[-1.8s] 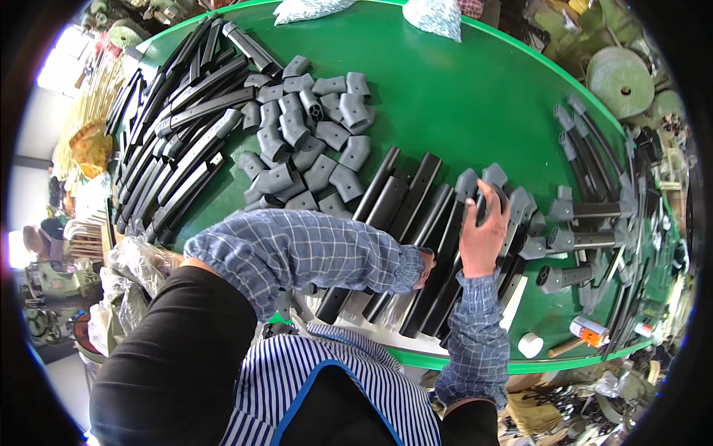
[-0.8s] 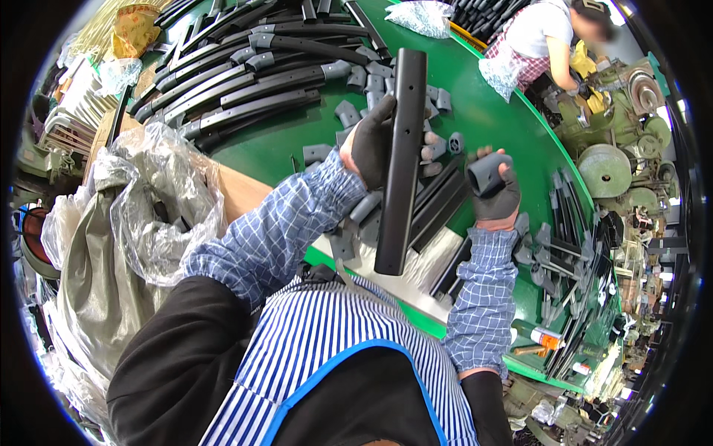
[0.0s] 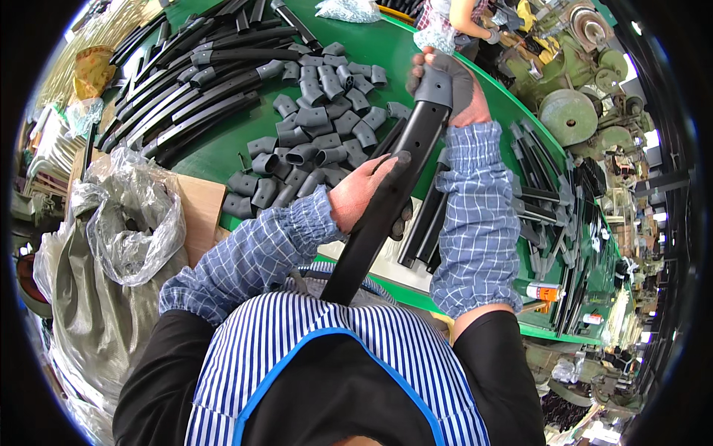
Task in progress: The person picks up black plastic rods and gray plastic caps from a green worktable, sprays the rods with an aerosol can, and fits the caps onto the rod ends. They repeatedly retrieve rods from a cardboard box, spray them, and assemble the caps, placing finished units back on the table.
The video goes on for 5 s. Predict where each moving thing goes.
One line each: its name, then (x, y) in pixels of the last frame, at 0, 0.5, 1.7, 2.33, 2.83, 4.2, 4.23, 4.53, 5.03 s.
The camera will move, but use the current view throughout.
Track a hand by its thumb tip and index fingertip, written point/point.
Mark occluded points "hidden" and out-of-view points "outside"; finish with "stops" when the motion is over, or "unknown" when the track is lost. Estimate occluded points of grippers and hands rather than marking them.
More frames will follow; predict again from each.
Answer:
black plastic rod: (388, 195) (376, 196) (437, 161) (394, 173) hidden hidden hidden hidden hidden
gray plastic elbow cap: (436, 87) (427, 102) (448, 130) hidden hidden hidden hidden hidden hidden
black plastic rod: hidden hidden (385, 184) (342, 138) (363, 183) (394, 207) (393, 205) (385, 203) (385, 203)
gray plastic elbow cap: (399, 110) (399, 110) (399, 110) (417, 115) (438, 86) (430, 147) (428, 145) hidden hidden
black plastic rod: (371, 159) (371, 159) (371, 159) (371, 159) hidden (364, 189) (363, 188) (362, 179) (305, 106)
gray plastic elbow cap: (379, 76) (379, 76) (379, 76) (379, 76) (379, 76) (379, 76) (379, 76) (379, 76) (401, 96)
left hand: (396, 154)/(410, 170) (390, 160)/(407, 178) (420, 158)/(404, 129) (333, 82)/(350, 86) (386, 142)/(397, 139) (373, 200)/(372, 199) (373, 201)/(372, 200) (363, 197)/(365, 194) (309, 82)/(316, 86)
right hand: (437, 61)/(432, 52) (436, 77)/(429, 72) (447, 152)/(451, 139) (419, 101)/(416, 98) (462, 68)/(459, 64) (417, 165)/(432, 159) (412, 166)/(431, 157) (403, 95)/(412, 88) (406, 90)/(405, 85)

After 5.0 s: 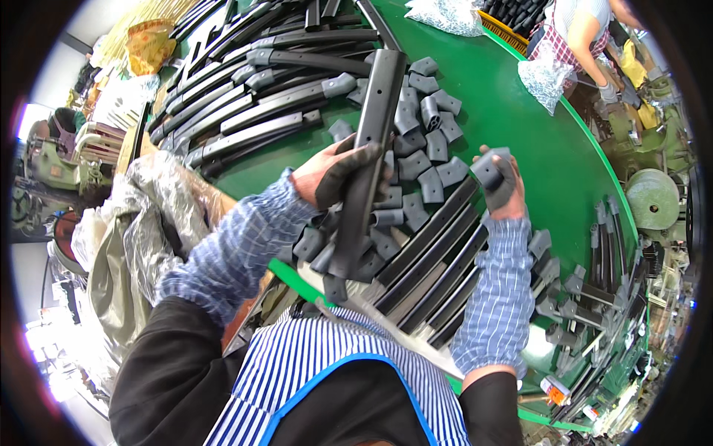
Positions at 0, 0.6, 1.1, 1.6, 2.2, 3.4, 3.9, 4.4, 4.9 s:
black plastic rod: (368, 162) (435, 302) (419, 317) (428, 311) (454, 277) hidden hidden hidden hidden
gray plastic elbow cap: (491, 167) (576, 259) (525, 275) (536, 262) (504, 211) hidden hidden hidden hidden
black plastic rod: (429, 250) (429, 250) (429, 250) (429, 250) (416, 257) (360, 258) (359, 253) (385, 307) (407, 328)
gray plastic elbow cap: (451, 172) (451, 172) (451, 172) (451, 172) (451, 172) (350, 375) (359, 403) (516, 312) (518, 273)
left hand: (371, 149)/(384, 144) (453, 320)/(467, 304) (445, 330)/(457, 306) (452, 308)/(470, 278) (414, 277)/(417, 271) (329, 172)/(411, 203) (373, 207)/(399, 203) (401, 236)/(443, 254) (438, 300)/(450, 300)
right hand: (498, 158)/(499, 146) (611, 247)/(615, 241) (551, 239)/(556, 222) (537, 250)/(525, 240) (493, 216)/(511, 198) (353, 390)/(351, 353) (360, 423)/(348, 397) (565, 281)/(576, 266) (546, 210)/(552, 181)

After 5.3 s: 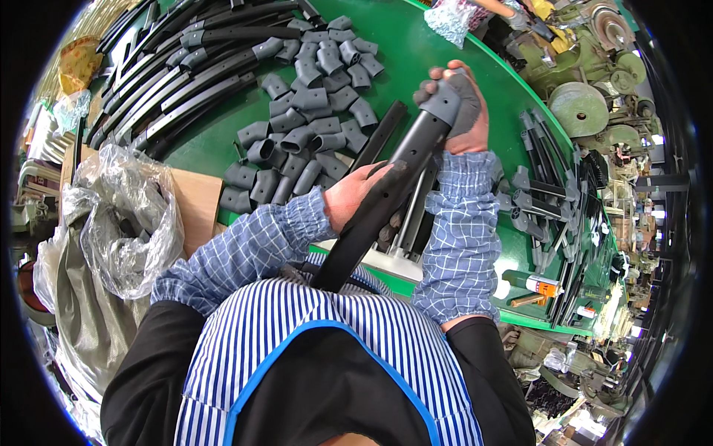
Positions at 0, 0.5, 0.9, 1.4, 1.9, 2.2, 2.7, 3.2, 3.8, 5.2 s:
black plastic rod: (379, 198) (386, 202) (382, 176) (380, 171) (380, 171) hidden hidden hidden hidden hidden
gray plastic elbow cap: (443, 103) (451, 127) (423, 118) (413, 113) (394, 103) hidden hidden hidden hidden hidden
black plastic rod: (371, 148) (371, 148) (367, 154) (328, 92) (341, 167) (383, 207) (366, 221) (370, 194) (393, 164) (344, 173)
gray plastic elbow cap: (371, 65) (371, 65) (371, 65) (373, 65) (432, 104) (478, 95) (426, 105) (431, 115) (423, 97) (354, 102)
left hand: (393, 168)/(408, 179) (410, 176)/(413, 169) (393, 139)/(380, 102) (317, 51)/(325, 56) (357, 99)/(371, 112) (429, 152)/(428, 136) (402, 160)/(408, 151) (384, 171)/(383, 169) (385, 152)/(381, 127) (275, 239)/(263, 209)
right hand: (454, 79)/(455, 67) (454, 117)/(446, 114) (418, 125)/(428, 125) (368, 74)/(380, 56) (447, 86)/(455, 76) (501, 74)/(499, 66) (439, 73)/(430, 66) (436, 93)/(429, 95) (460, 211)/(488, 217) (303, 225)/(293, 201)

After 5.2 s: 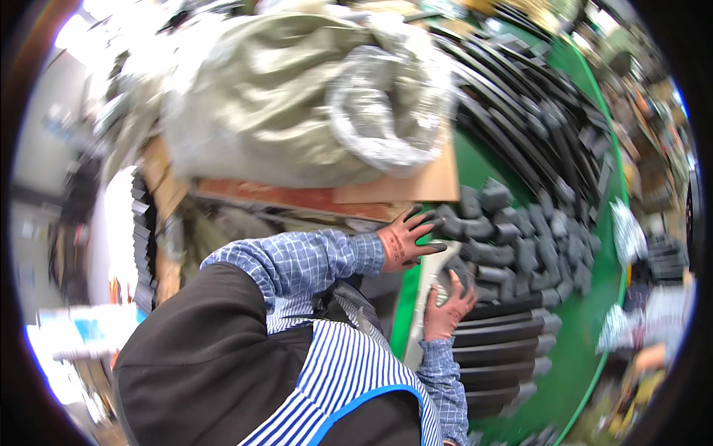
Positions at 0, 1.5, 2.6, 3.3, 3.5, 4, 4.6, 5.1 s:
bunch of black plastic rods: hidden (117, 302) (142, 294) (148, 295) (149, 294) (142, 294) (131, 294) (86, 274)
left hand: (414, 264)/(444, 248) (162, 349)/(165, 354) (146, 301)/(146, 310) (150, 303)/(148, 305) (151, 305)/(149, 304) (146, 302)/(151, 301) (154, 314)/(158, 310) (106, 286)/(111, 281)
right hand: (434, 288)/(454, 273) (160, 285)/(164, 283) (152, 287)/(150, 275) (143, 287)/(152, 278) (145, 285)/(153, 275) (142, 287)/(151, 284) (148, 296)/(154, 296) (103, 271)/(109, 269)

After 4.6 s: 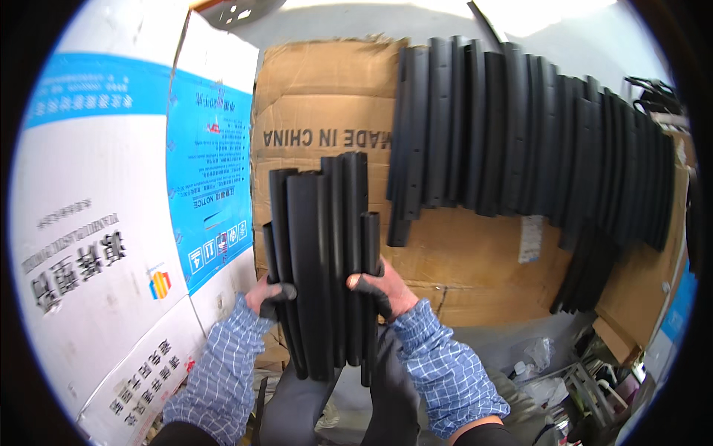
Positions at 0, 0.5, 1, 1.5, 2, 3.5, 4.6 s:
bunch of black plastic rods: (321, 268) hidden hidden outside outside outside outside

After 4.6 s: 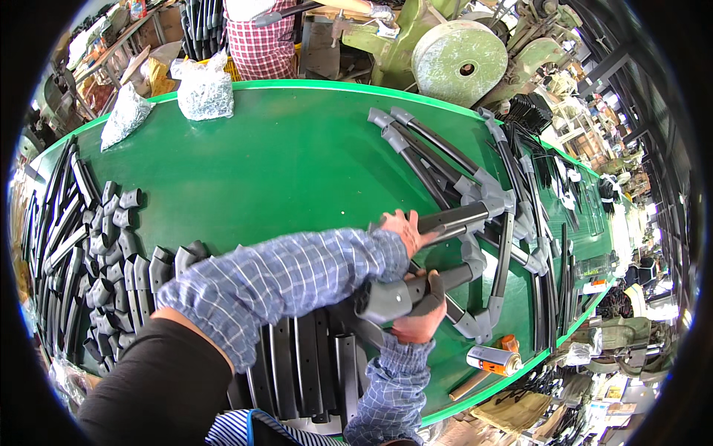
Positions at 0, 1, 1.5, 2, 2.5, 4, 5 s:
stacked V-shaped rod assemblies: (459, 217) (294, 159) (296, 156) (292, 158) (296, 156) (315, 155) (290, 161)
V-shaped rod assembly: (442, 282) (333, 176) (324, 172) stops
V-shaped rod assembly: hidden (435, 293) (436, 292) (396, 207) (362, 173) stops
V-shaped rod assembly: hidden (481, 207) (481, 207) (481, 207) (472, 200) (401, 187) (401, 187)
V-shaped rod assembly: hidden (504, 244) (504, 244) (504, 244) (504, 244) (505, 245) (443, 206)
left hand: (401, 266)/(433, 233) (217, 205)/(235, 163) (222, 200)/(231, 159) (220, 202)/(228, 162) (227, 197)/(228, 164) (281, 212)/(289, 183) (147, 295)/(147, 266)
right hand: (430, 276)/(428, 276) (304, 177)/(322, 190) (435, 302)/(445, 277) (422, 213)/(417, 197) (449, 201)/(459, 169) (467, 232)/(470, 215) (462, 372)/(473, 358)

